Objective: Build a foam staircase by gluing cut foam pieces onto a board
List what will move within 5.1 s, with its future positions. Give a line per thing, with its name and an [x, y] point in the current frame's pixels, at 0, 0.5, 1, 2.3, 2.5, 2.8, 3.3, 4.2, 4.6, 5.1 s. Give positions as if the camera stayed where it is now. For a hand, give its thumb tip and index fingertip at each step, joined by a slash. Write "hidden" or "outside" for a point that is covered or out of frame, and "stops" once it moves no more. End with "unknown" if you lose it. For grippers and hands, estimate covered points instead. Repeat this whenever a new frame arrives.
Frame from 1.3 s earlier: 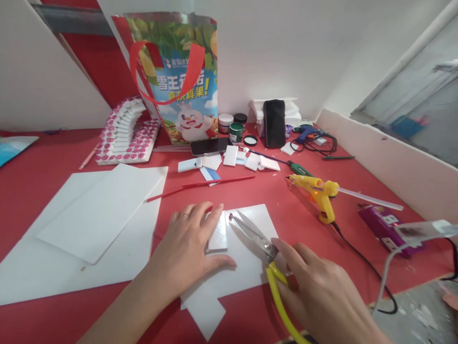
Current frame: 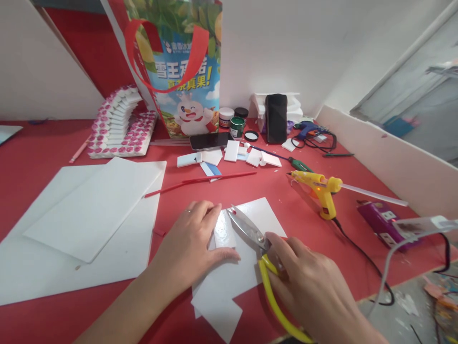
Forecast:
scissors with yellow and red handles: [267, 250] [266, 250] [266, 250] [264, 253] [264, 253] [263, 253] [265, 251] [262, 222] [252, 214] [247, 210]
tiny red straw piece: [233, 211] [233, 212] [233, 212] [232, 213] [232, 213] [232, 213] [233, 212] [217, 178] hidden hidden
left hand: [242, 251]/[224, 209] [239, 253]/[225, 210] [238, 255]/[222, 209] [237, 255]/[222, 209] [237, 255]/[221, 209] [237, 254]/[222, 212] [237, 253]/[223, 213] [219, 182]/[219, 184] [215, 185]/[216, 187] [217, 191]/[223, 189]
right hand: [278, 259]/[269, 240] [279, 257]/[268, 242] [279, 256]/[269, 246] [277, 255]/[269, 242] [277, 257]/[269, 244] [277, 259]/[269, 248] [253, 255]/[275, 254] [243, 233]/[253, 229] [233, 233]/[250, 215] [222, 244]/[240, 204]

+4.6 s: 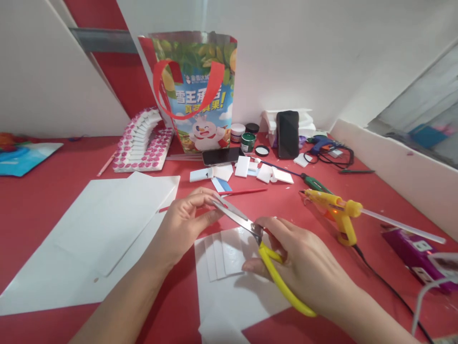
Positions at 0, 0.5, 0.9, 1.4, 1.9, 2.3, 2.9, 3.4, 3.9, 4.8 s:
scissors with yellow and red handles: [262, 240] [257, 236] [256, 236] [255, 237] [299, 226] [302, 228] [307, 230] stops
tiny red straw piece: hidden hidden hidden hidden [228, 210] [236, 216] [237, 221] [255, 244] [262, 235] [241, 234]
left hand: [226, 208]/[227, 210] [227, 215]/[233, 214] [227, 214]/[232, 213] [230, 213]/[234, 212] [230, 212]/[226, 212] [235, 217]/[233, 220] [237, 221]/[235, 225] [255, 244]/[254, 248] [250, 228]/[257, 222] [225, 222]/[226, 214]
right hand: [242, 259]/[260, 240] [230, 271]/[250, 228] [231, 277]/[249, 228] [232, 266]/[248, 232] [286, 231]/[296, 226] [300, 236]/[305, 231] [311, 241]/[310, 227] [269, 249]/[254, 237] [267, 232]/[261, 232] [247, 230]/[242, 235]

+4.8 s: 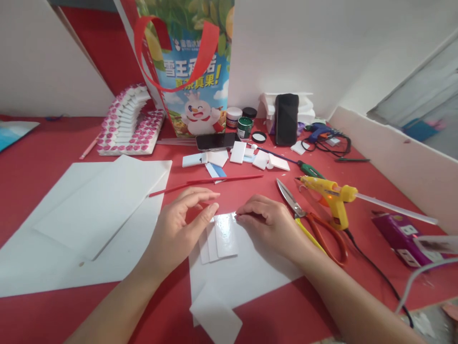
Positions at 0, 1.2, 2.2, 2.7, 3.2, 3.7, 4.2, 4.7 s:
white board with glued foam steps: [238, 256] [238, 256] [238, 256] [238, 256] [238, 256] [238, 257] [233, 246] [234, 237]
small white foam rectangle: [215, 316] [215, 316] [215, 316] [215, 316] [215, 316] [215, 316] [215, 316] [240, 287]
tiny red straw piece: [235, 218] [235, 218] [236, 218] [237, 219] [237, 219] [238, 220] [196, 232] [196, 232]
left hand: [218, 205]/[220, 197] [223, 213]/[226, 207] [227, 214]/[229, 210] [227, 214]/[228, 210] [236, 233]/[229, 207] [239, 255]/[230, 210] [223, 238]/[219, 200] [227, 235]/[213, 192]
right hand: [242, 215]/[236, 219] [241, 219]/[235, 217] [241, 216]/[235, 222] [242, 220]/[235, 214] [262, 228]/[241, 212] [255, 231]/[240, 214] [270, 242]/[259, 236] [235, 311]/[240, 274]

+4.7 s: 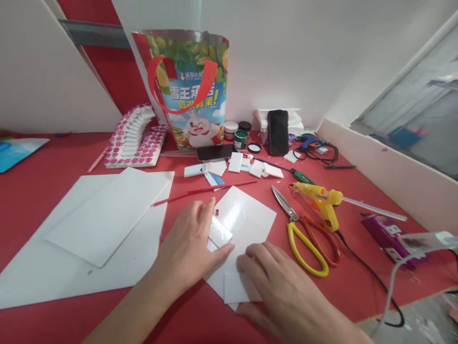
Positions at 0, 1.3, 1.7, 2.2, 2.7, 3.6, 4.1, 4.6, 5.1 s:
white board with glued foam steps: [234, 241] [224, 249] stops
small white foam rectangle: [241, 288] [261, 259] [274, 247] hidden hidden hidden [280, 260] stops
tiny red straw piece: hidden hidden [192, 211] [214, 213] [218, 214] [218, 217] [213, 214] [216, 215] [219, 221]
left hand: [227, 239]/[214, 199] [166, 235]/[165, 246] [193, 210]/[188, 213] [216, 211]/[211, 208] [217, 213]/[217, 211] [215, 211]/[217, 216] [211, 209]/[211, 212] [213, 211]/[213, 215] [217, 220]/[219, 223]
right hand: [238, 312]/[240, 275] [265, 266]/[255, 253] [270, 248]/[279, 248] [229, 218]/[230, 217] [219, 218]/[219, 223] [221, 212]/[219, 232] [231, 210]/[236, 207] [224, 217]/[223, 222] [218, 226]/[214, 229]

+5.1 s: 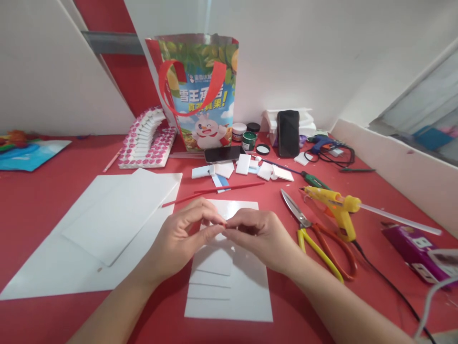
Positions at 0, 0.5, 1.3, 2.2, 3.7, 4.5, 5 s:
small white foam rectangle: [290, 272] [290, 272] [290, 272] [290, 272] [290, 272] [285, 270] [286, 262]
tiny red straw piece: [225, 226] [223, 234] [219, 235] [218, 241] [271, 202] [266, 207] [266, 207]
left hand: [223, 224]/[225, 228] [224, 236]/[222, 243] [224, 237]/[221, 245] [195, 280]/[206, 240] [202, 279]/[211, 237] [209, 283]/[211, 231] [203, 273]/[209, 235]
right hand: [224, 231]/[220, 234] [231, 232]/[225, 235] [225, 239]/[221, 239] [226, 239]/[220, 241] [278, 205]/[271, 206] [287, 250]/[291, 248] [301, 267]/[298, 274]

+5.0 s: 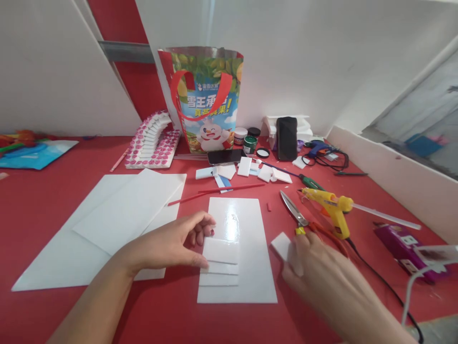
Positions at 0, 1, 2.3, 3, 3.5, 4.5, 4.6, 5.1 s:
small white foam rectangle: [287, 251] [220, 240] stops
left hand: [210, 265]/[214, 231] [213, 224]/[203, 236] [215, 235]/[196, 244] [215, 236]/[194, 246] [217, 235]/[197, 247] [214, 220]/[202, 235] [214, 217]/[204, 228] [206, 205]/[203, 211]
right hand: [300, 261]/[297, 268] [229, 248]/[231, 246] [228, 250]/[230, 246] [228, 249]/[229, 245] [220, 252]/[227, 238] [234, 266]/[236, 217] [235, 248]/[240, 218] [274, 203]/[276, 207]

